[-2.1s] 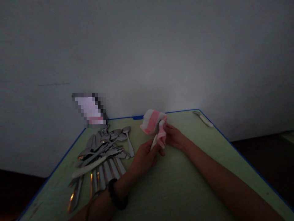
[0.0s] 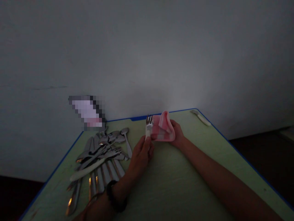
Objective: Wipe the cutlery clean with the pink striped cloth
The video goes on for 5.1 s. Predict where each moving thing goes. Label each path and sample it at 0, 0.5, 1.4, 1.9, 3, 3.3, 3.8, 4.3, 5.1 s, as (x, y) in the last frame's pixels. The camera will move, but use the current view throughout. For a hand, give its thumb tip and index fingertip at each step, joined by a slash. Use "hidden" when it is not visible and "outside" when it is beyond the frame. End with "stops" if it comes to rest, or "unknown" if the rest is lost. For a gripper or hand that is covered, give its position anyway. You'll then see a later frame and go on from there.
white-handled fork: (148, 130) (147, 130) (154, 135) hidden (153, 135) (155, 135) (142, 129) (138, 134) (143, 134)
left hand: (151, 138)/(154, 143) (150, 138)/(153, 144) (157, 142)/(158, 148) unknown

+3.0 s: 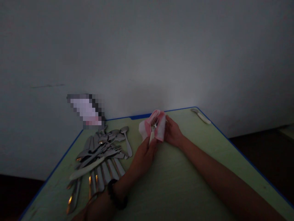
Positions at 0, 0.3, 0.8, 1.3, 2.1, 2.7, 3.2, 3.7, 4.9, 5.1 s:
pink and white striped cloth: (153, 125) (157, 125) (158, 132) (154, 131) (155, 130) (160, 130) (164, 128) (162, 130) (155, 127) (155, 127)
white-handled fork: (153, 133) (155, 134) (141, 128) (137, 133) (143, 133) (143, 133) (145, 134) (145, 134) (154, 138) (154, 138)
left hand: (157, 141)/(159, 144) (157, 141)/(160, 145) (148, 135)/(148, 142) (145, 135)/(149, 133) (149, 135)/(151, 133) (148, 136)/(151, 134) (151, 136)/(155, 136) (150, 137)/(154, 135) (158, 142)/(161, 148) (158, 142)/(161, 149)
right hand: (165, 116)/(157, 119) (167, 116)/(160, 117) (162, 119)/(161, 117) (154, 131)/(159, 121) (158, 129)/(160, 116) (169, 120)/(175, 115) (166, 121)/(166, 112) (166, 120)/(169, 118) (158, 127)/(156, 123) (156, 128)/(155, 125)

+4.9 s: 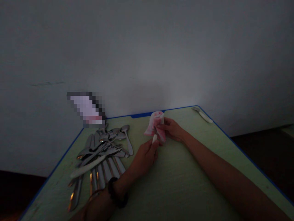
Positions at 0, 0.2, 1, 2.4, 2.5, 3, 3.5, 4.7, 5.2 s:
left hand: (159, 141)/(161, 146) (159, 141)/(161, 147) (158, 145)/(158, 146) (158, 140)/(159, 145) (158, 140)/(159, 146) (158, 143)/(158, 151) (157, 143)/(155, 153) (158, 141)/(156, 152) (158, 141)/(159, 145)
right hand: (159, 126)/(156, 122) (157, 126)/(155, 123) (155, 123)/(155, 128) (157, 121)/(157, 127) (156, 121)/(156, 127) (159, 119)/(155, 123) (165, 113)/(157, 117) (159, 117)/(157, 122) (156, 122)/(155, 124)

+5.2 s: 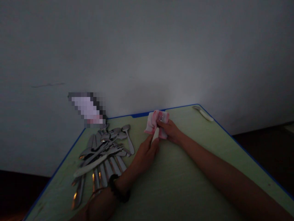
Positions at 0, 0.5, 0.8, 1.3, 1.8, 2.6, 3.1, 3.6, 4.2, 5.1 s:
pink and white striped cloth: (156, 122) (156, 122) (157, 121) (157, 120) (156, 122) (158, 119) (157, 118) (160, 116) (157, 119) (166, 117)
white-handled fork: (157, 131) (156, 131) (158, 132) (158, 133) (157, 130) (157, 129) (157, 130) (155, 128) (157, 133) (153, 126)
left hand: (159, 140)/(160, 143) (158, 140)/(160, 142) (160, 141)/(161, 144) (160, 141)/(159, 149) (159, 139)/(160, 145) (159, 138)/(157, 148) (157, 138)/(159, 145) (157, 138)/(160, 139) (160, 142)/(161, 146) (155, 137)/(159, 139)
right hand: (157, 121)/(156, 123) (157, 120)/(159, 125) (162, 116)/(160, 123) (162, 116)/(161, 122) (158, 122)/(156, 123) (158, 121)/(158, 121) (160, 119)/(159, 120) (167, 112)/(158, 109) (156, 122)/(158, 117) (169, 110)/(163, 111)

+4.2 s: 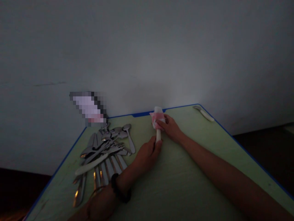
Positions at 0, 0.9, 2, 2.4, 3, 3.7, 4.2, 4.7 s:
pink and white striped cloth: (158, 118) (167, 117) (158, 119) (156, 121) (157, 121) (156, 121) (155, 122) (155, 125)
white-handled fork: (158, 133) (154, 126) (158, 127) (160, 131) (160, 131) (158, 130) (158, 126) (159, 130)
left hand: (161, 142)/(162, 146) (156, 137)/(160, 139) (161, 139)/(162, 145) (162, 140)/(163, 147) (163, 142)/(162, 152) (162, 140)/(162, 149) (161, 138)/(160, 153) (164, 142)/(161, 156)
right hand: (157, 122)/(159, 117) (170, 110)/(164, 111) (165, 116)/(159, 118) (159, 123)/(157, 122) (160, 119)/(157, 123) (159, 119)/(157, 122) (161, 118)/(156, 120) (159, 122)/(157, 124)

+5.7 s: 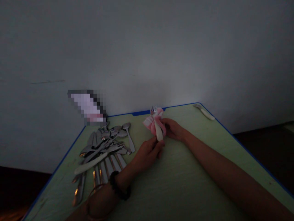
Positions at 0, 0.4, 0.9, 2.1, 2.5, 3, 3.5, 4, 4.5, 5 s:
pink and white striped cloth: (155, 123) (155, 123) (156, 123) (155, 123) (156, 122) (154, 125) (152, 92) (137, 97) (167, 87) (153, 95)
white-handled fork: (158, 126) (157, 126) (160, 130) (159, 128) (161, 127) (147, 118) (151, 113) (146, 106) (140, 105) (137, 114)
left hand: (163, 142)/(162, 152) (164, 142)/(161, 153) (166, 144)/(162, 154) (163, 141)/(164, 150) (162, 138)/(160, 147) (143, 102)/(142, 121) (138, 97)/(140, 110) (127, 87)/(135, 102) (122, 88)/(124, 106) (127, 96)/(128, 111)
right hand: (159, 121)/(156, 124) (160, 115)/(155, 121) (158, 121)/(157, 124) (159, 121)/(156, 124) (160, 122)/(157, 125) (155, 123)/(156, 129) (155, 91)/(153, 94) (141, 113)/(132, 87) (170, 69)/(170, 70) (158, 81)/(155, 87)

